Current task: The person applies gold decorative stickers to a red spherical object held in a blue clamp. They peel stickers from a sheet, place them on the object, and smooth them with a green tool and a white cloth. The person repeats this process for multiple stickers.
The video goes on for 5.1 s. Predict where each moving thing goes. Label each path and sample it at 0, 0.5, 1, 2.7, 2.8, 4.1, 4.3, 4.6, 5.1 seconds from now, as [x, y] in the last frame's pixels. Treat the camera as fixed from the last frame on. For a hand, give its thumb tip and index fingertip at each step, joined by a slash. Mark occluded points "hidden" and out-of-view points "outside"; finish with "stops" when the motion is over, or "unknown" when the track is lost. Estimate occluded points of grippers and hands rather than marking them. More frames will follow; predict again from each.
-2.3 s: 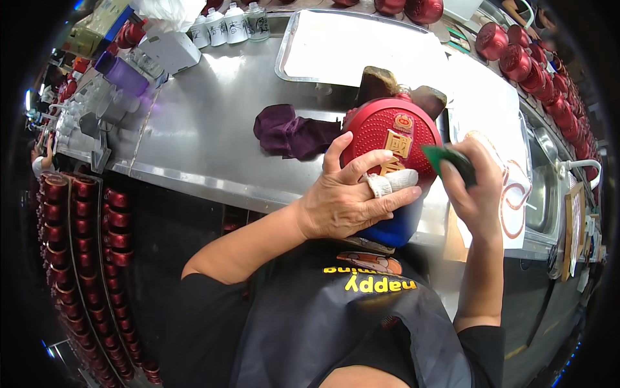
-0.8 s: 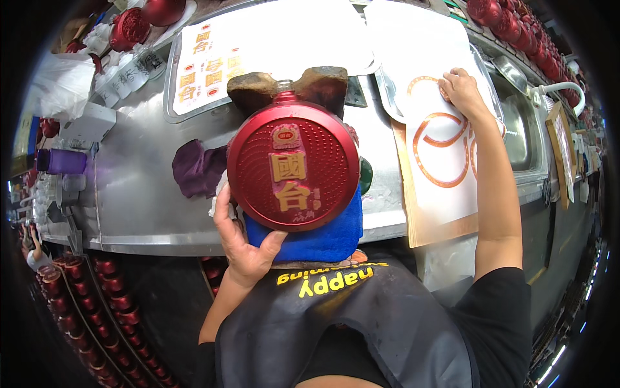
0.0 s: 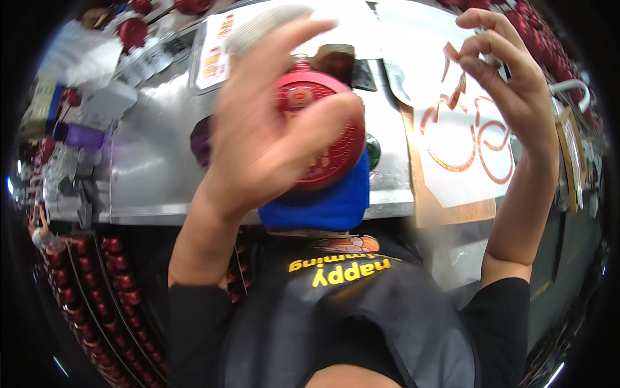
gold ring-shaped sticker: [453, 78] [356, 93] [316, 84] [351, 109] [339, 108] [310, 83] stops
left hand: [332, 108]/[320, 41] [337, 72]/[336, 85] [274, 74]/[273, 88] [328, 108]/[323, 107] [315, 110]/[308, 110] [288, 82]/[271, 89] stops
right hand: [459, 61]/[456, 56] [363, 111]/[375, 103] [350, 107]/[354, 110] [375, 101]/[395, 98] [365, 103]/[383, 99] [338, 116]/[331, 82] [337, 116]/[326, 82] stops

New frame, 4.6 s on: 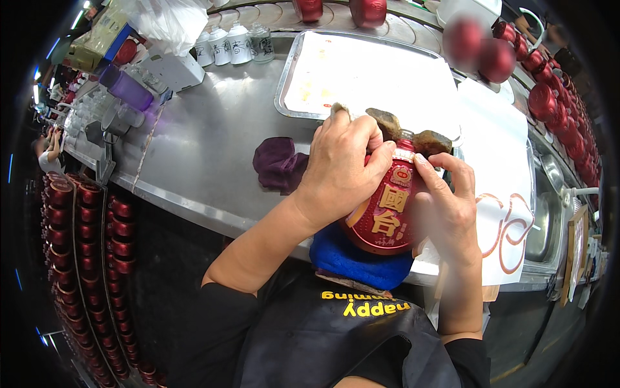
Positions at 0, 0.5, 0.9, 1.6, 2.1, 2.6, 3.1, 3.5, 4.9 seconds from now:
gold ring-shaped sticker: [403, 155] [403, 155] [403, 155] [389, 153] [384, 154] [375, 157] [370, 160] [370, 161] [421, 163]
right hand: [415, 191]/[419, 160] [416, 191]/[418, 161] [415, 191]/[418, 160] [413, 187]/[410, 151] [413, 184]/[404, 150] [406, 187]/[395, 150] [404, 184]/[388, 148] [409, 180]/[388, 148] [428, 208]/[437, 171]

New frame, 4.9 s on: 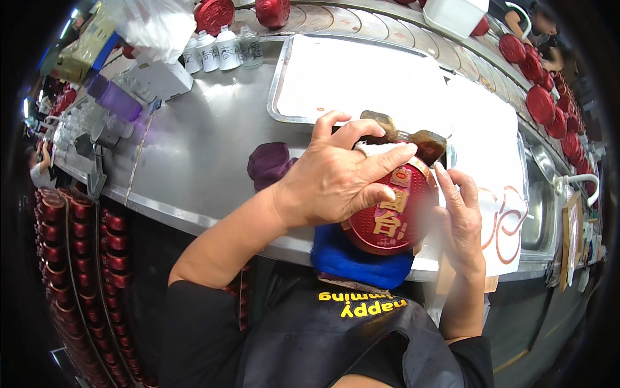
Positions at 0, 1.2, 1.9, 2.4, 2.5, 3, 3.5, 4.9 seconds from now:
round red bottle with gold characters: [387, 202] [387, 202] [387, 202] [387, 202] [387, 202] [376, 196] [386, 201] [388, 200]
gold ring-shaped sticker: [418, 163] [422, 171] [430, 204] [390, 152] [391, 152] [393, 147] [402, 151] [398, 150]
left hand: [398, 202]/[408, 144] [412, 200]/[419, 153] [420, 220]/[441, 176] [424, 256]/[444, 221] [408, 279]/[426, 245] [363, 252]/[346, 176] [399, 249]/[405, 201] [388, 254]/[385, 243]
right hand: [426, 206]/[433, 170] [419, 211]/[428, 180] [423, 230]/[429, 222] [434, 243]/[437, 236] [438, 242]/[442, 228] [418, 238]/[438, 206] [410, 258]/[416, 255] [422, 248]/[420, 223]

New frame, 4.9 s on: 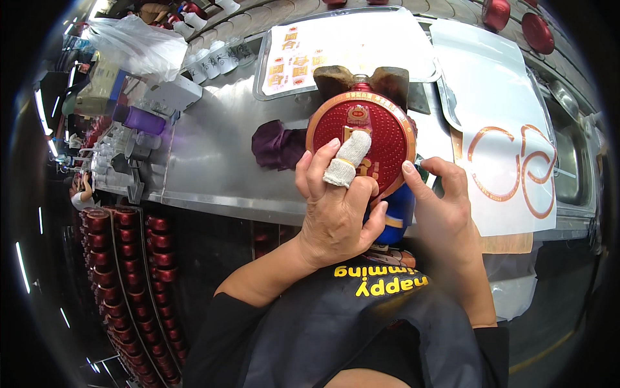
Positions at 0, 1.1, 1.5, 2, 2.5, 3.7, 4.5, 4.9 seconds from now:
left hand: [380, 206]/[369, 191] [360, 197]/[350, 194] [357, 203]/[345, 200] [340, 195]/[328, 193] [334, 185]/[324, 184] [336, 176]/[324, 175] stops
right hand: [424, 198]/[404, 165] [418, 207]/[401, 173] [409, 213]/[386, 186] [401, 217]/[374, 191] [396, 217]/[368, 192] [398, 213]/[383, 189] [375, 196]/[433, 132] [385, 192]/[432, 132]

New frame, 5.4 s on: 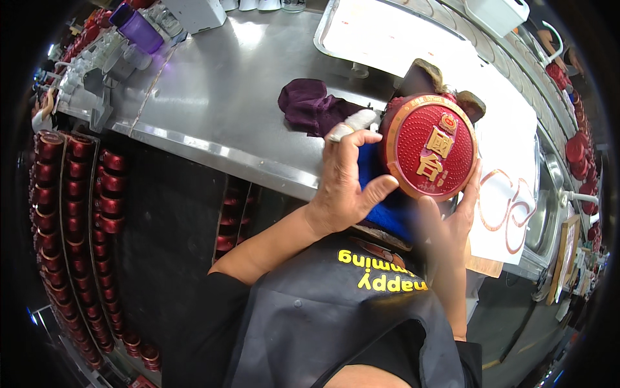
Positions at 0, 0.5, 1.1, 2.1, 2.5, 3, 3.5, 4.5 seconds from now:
gold ring-shaped sticker: [436, 100] [433, 100] [433, 100] [433, 100] [449, 105] stops
left hand: [398, 182]/[375, 136] [400, 171]/[377, 120] [409, 183]/[377, 117] [417, 181]/[372, 115] [405, 195]/[370, 121] [422, 184]/[415, 104] [467, 181]/[483, 148] [386, 215]/[388, 160]
right hand: [417, 195]/[476, 161] [420, 195]/[479, 160] [427, 196]/[481, 159] [430, 195]/[480, 157] [425, 197]/[479, 160] [414, 206]/[474, 166] [403, 205]/[473, 170] [454, 191]/[465, 180]

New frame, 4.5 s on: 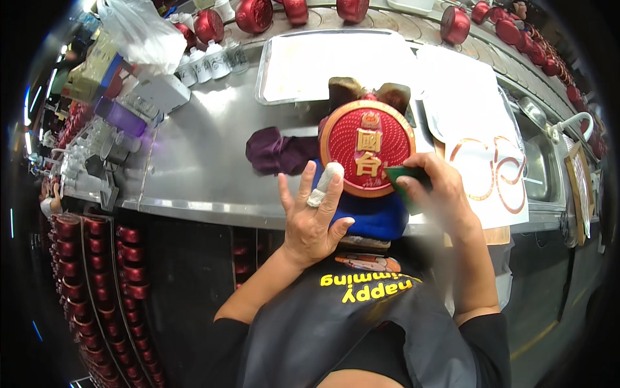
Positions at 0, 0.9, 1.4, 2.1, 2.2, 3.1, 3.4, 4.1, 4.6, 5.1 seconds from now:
green scraper card: [405, 180] [380, 84] [325, 137] [397, 186] [413, 175] [419, 155] [418, 159] [408, 173] [408, 173] [410, 165]
purple cloth: [276, 151] [276, 151] [276, 151] [276, 151] [276, 151] [287, 149] [372, 123] [371, 124] [361, 147] [362, 151]
left hand: [353, 221]/[337, 173] [361, 201]/[318, 135] [366, 197]/[319, 134] [354, 183]/[317, 135] [352, 182]/[317, 135] [291, 156]/[282, 142] [361, 140]/[364, 126] [362, 134]/[364, 118] [352, 170]/[359, 150] [355, 177]/[363, 157]
right hand: [412, 178]/[417, 162] [370, 96]/[374, 84] [327, 134]/[337, 123] [392, 184]/[404, 175] [408, 171]/[421, 161] [428, 153]/[425, 151] [420, 158]/[418, 157] [411, 162]/[411, 161] [411, 161]/[413, 158] [412, 160]/[416, 157]

